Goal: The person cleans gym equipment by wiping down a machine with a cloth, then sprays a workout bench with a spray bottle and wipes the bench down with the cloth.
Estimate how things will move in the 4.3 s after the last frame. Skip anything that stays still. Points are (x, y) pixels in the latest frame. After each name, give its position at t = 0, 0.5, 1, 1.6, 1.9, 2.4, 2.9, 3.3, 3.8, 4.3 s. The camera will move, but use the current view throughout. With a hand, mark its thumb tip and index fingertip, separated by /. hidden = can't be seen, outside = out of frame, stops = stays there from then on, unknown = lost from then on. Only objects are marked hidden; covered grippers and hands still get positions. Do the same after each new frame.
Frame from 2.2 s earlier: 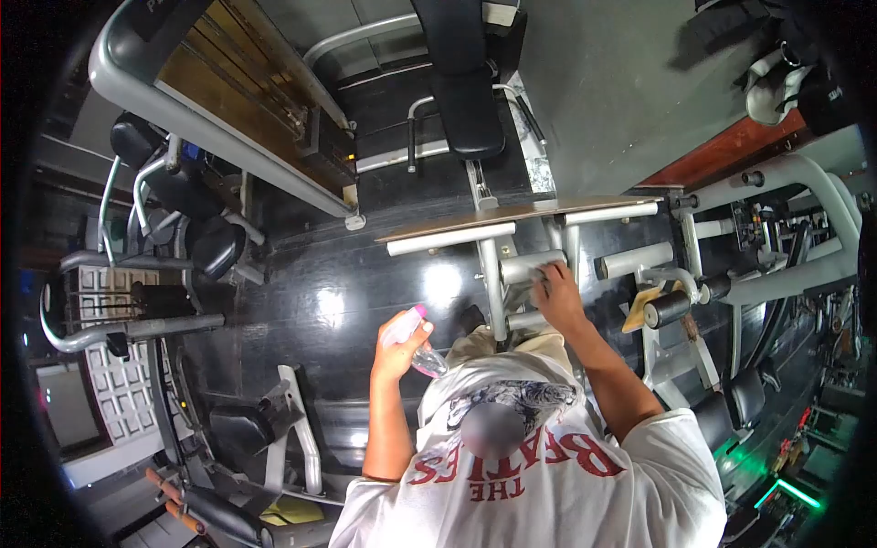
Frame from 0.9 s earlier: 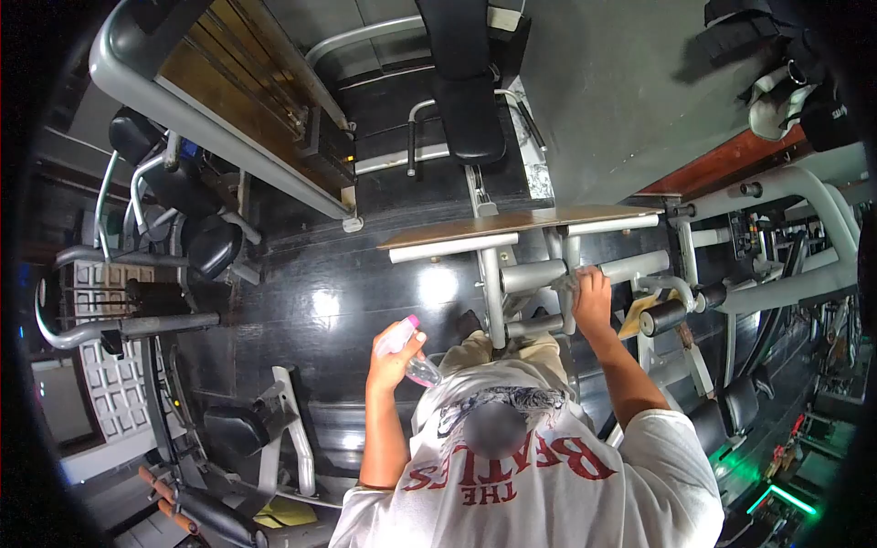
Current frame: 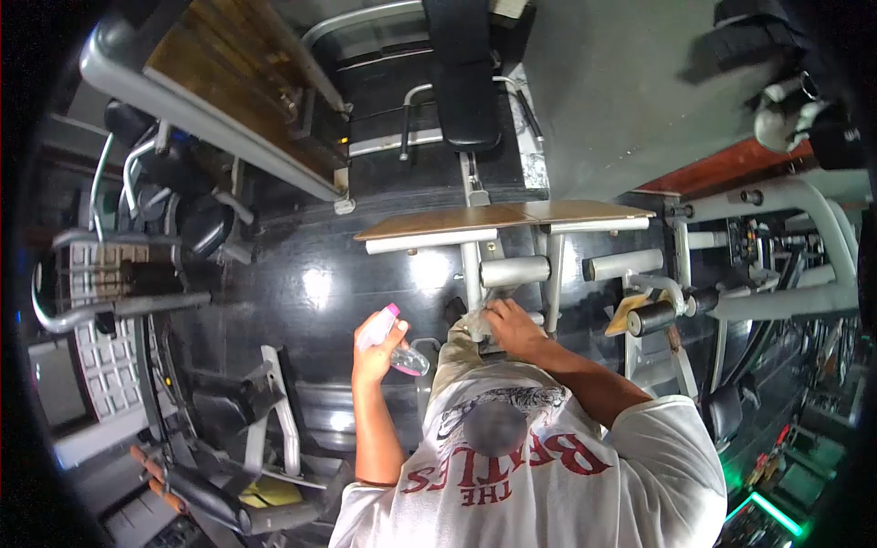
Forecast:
clear spray bottle with pink nozzle: (392, 340) (458, 407) (479, 434) (477, 431) (472, 430) (468, 441) (467, 440) (464, 437) (476, 432) (480, 441)
grey-beige cleaning cloth: (478, 321) (468, 288) (472, 289) (459, 288) (467, 336) (457, 278) (455, 270) (466, 326) (470, 270) (458, 290)
left hand: (405, 324)/(400, 324) (467, 389)/(461, 388) (480, 415)/(475, 416) (474, 416)/(468, 414) (468, 416)/(462, 415) (461, 429)/(457, 426) (463, 428)/(459, 425) (462, 423)/(457, 421) (475, 419)/(468, 414) (479, 427)/(472, 425)
right hand: (496, 323)/(485, 309) (473, 305)/(460, 293) (481, 284)/(471, 274) (474, 281)/(462, 275) (482, 343)/(474, 341) (474, 295)/(461, 288) (477, 277)/(466, 272) (488, 333)/(475, 331) (471, 294)/(465, 286) (473, 295)/(465, 288)

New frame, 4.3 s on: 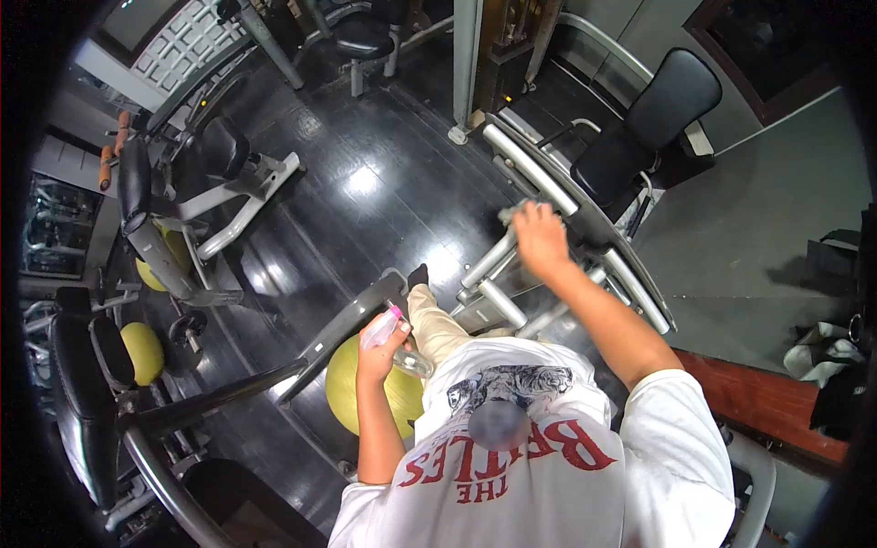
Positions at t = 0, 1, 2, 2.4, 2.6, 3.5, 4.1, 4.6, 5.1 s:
clear spray bottle with pink nozzle: (393, 341) (385, 325) (395, 337) (386, 338) (388, 337) (394, 327) (391, 325) (389, 314) (423, 297)
grey-beige cleaning cloth: (514, 215) (504, 245) (500, 238) (494, 223) (504, 226) (473, 265) (491, 242) (475, 266) (475, 265)
left hand: (408, 327)/(402, 322) (401, 310)/(396, 305) (411, 322)/(407, 317) (403, 323)/(399, 318) (404, 321)/(399, 317) (410, 314)/(406, 310) (407, 311)/(402, 307) (408, 299)/(403, 298) (444, 285)/(437, 280)
right hand: (520, 229)/(518, 221) (487, 267)/(485, 261) (490, 252)/(495, 248) (504, 235)/(507, 232) (504, 242)/(506, 236) (474, 273)/(476, 268) (486, 255)/(489, 250) (478, 270)/(480, 264) (473, 273)/(475, 267)

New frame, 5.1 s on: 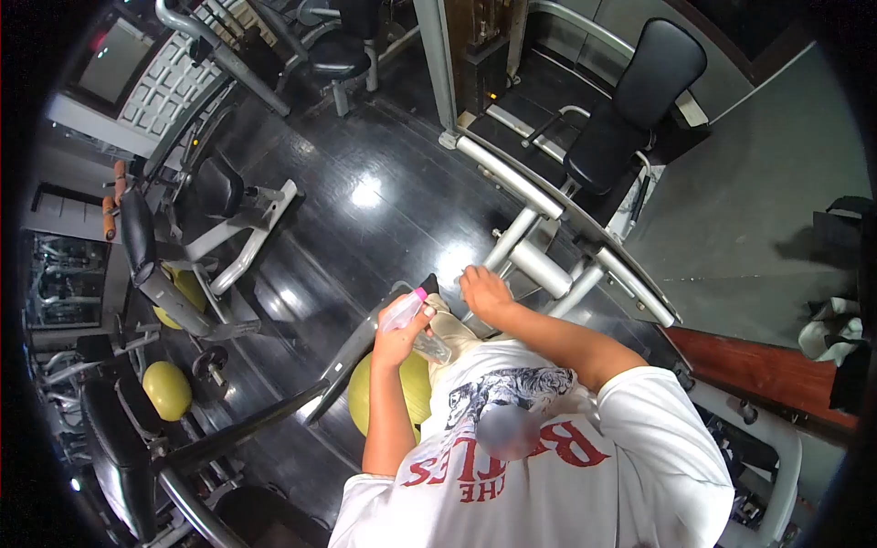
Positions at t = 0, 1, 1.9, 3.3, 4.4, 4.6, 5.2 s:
clear spray bottle with pink nozzle: (414, 323) (389, 227) (390, 191) (374, 171) (365, 162) (372, 159) (360, 166)
grey-beige cleaning cloth: (469, 279) (462, 149) (522, 198) (480, 161) (529, 205) (526, 202) (479, 178)
left hand: (432, 310)/(426, 306) (414, 217)/(411, 213) (412, 180)/(411, 178) (392, 162)/(392, 159) (382, 152)/(381, 152) (391, 150)/(390, 149) (379, 157)/(377, 157)
right hand: (468, 287)/(470, 281) (470, 168)/(470, 151) (529, 224)/(532, 192) (494, 189)/(492, 169) (539, 227)/(545, 201) (524, 227)/(538, 193) (494, 195)/(494, 178)

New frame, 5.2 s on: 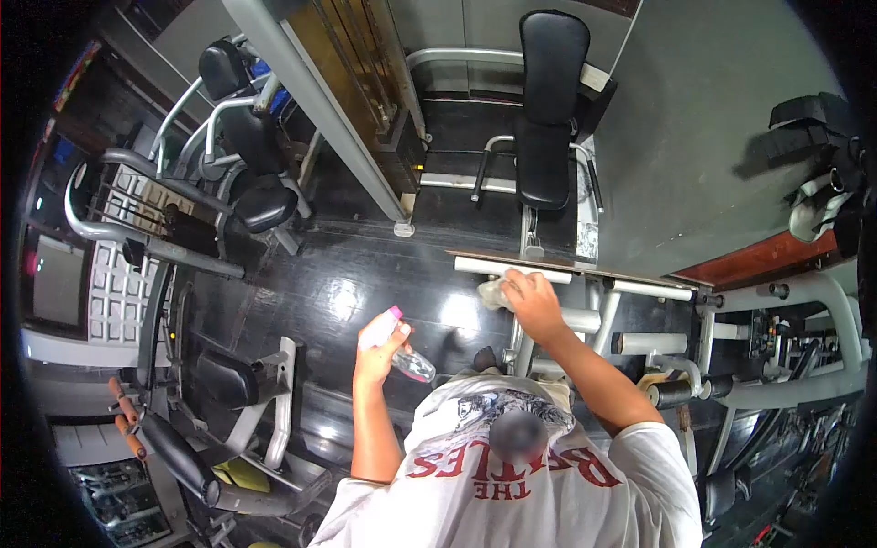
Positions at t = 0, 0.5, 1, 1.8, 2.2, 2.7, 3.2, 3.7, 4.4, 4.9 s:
clear spray bottle with pink nozzle: (395, 344) (410, 333) (406, 344) (409, 348) (416, 346) (402, 363) (415, 347) (413, 355) (422, 347) (416, 341)
grey-beige cleaning cloth: (495, 292) (545, 302) (466, 259) (559, 295) (462, 268) (509, 285) (523, 286) (504, 287) (423, 277) (514, 285)
left hand: (407, 328)/(404, 327) (425, 318)/(420, 315) (419, 328)/(415, 325) (424, 332)/(419, 330) (433, 331)/(427, 329) (416, 348)/(411, 342) (429, 333)/(423, 331) (425, 340)/(422, 338) (438, 334)/(433, 331) (429, 326)/(426, 323)
right hand: (514, 299)/(506, 285) (568, 295)/(571, 287) (467, 292)/(458, 275) (570, 309)/(568, 287) (489, 303)/(477, 290) (537, 298)/(526, 276) (540, 311)/(530, 288) (537, 295)/(520, 277) (458, 289)/(444, 269) (544, 299)/(532, 277)

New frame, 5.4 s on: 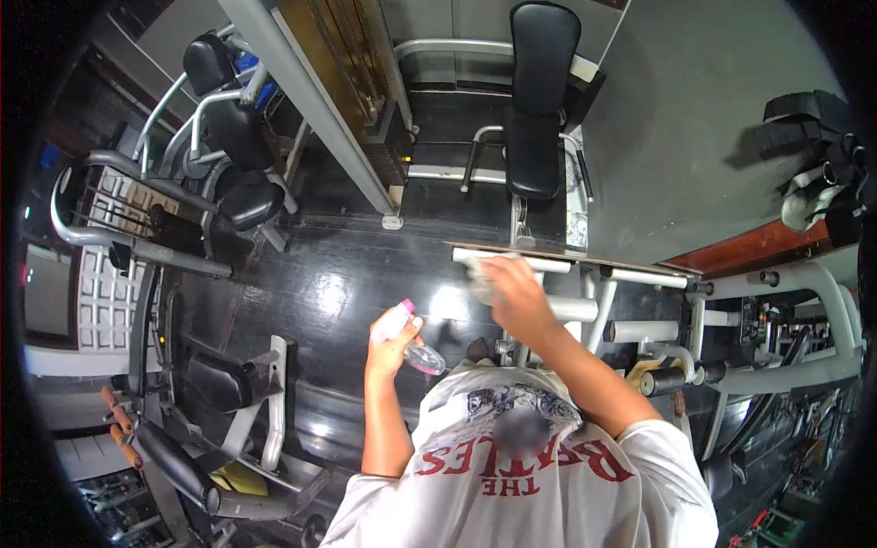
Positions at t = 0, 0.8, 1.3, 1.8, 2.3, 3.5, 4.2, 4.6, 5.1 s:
clear spray bottle with pink nozzle: (407, 337) (420, 331) (415, 347) (411, 351) (391, 383) (396, 390) (436, 359) (524, 336) (551, 358)
grey-beige cleaning cloth: (484, 278) (571, 287) (542, 286) (511, 301) (508, 282) (515, 283) (520, 350) (589, 334) (621, 308)
left hand: (420, 322)/(415, 318) (435, 315)/(430, 312) (428, 331)/(423, 329) (420, 335)/(416, 329) (405, 370)/(401, 370) (408, 378)/(405, 377) (452, 347)/(447, 345) (541, 330)/(534, 326) (564, 347)/(559, 346)
right hand: (497, 290)/(485, 269) (582, 293)/(581, 275) (567, 293)/(562, 276) (526, 307)/(520, 295) (506, 308)/(503, 293) (511, 318)/(503, 296) (538, 365)/(531, 359) (604, 346)/(598, 336) (634, 314)/(627, 306)

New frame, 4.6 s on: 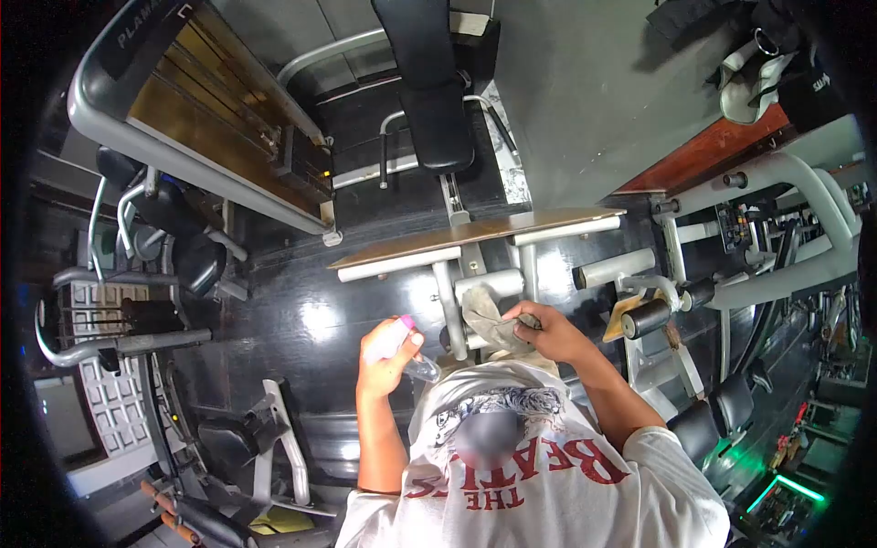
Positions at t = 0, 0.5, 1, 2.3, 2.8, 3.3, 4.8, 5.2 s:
clear spray bottle with pink nozzle: (403, 349) (426, 370) (328, 324) (233, 384) (218, 431) (201, 444) (131, 437) (121, 427)
grey-beige cleaning cloth: (493, 321) (513, 288) (460, 247) (343, 226) (266, 254) (196, 312) (123, 371) (116, 372)
left hand: (419, 339)/(414, 335) (440, 355)/(435, 354) (346, 318)/(342, 311) (239, 373)/(236, 371) (218, 419)/(216, 418) (196, 433)/(198, 433) (127, 428)/(129, 430) (119, 420)/(120, 423)
right hand: (515, 330)/(505, 320) (533, 290)/(522, 282) (487, 256)/(479, 238) (359, 221)/(358, 212) (274, 237)/(267, 232) (197, 296)/(189, 295) (115, 356)/(121, 368) (110, 363)/(113, 371)

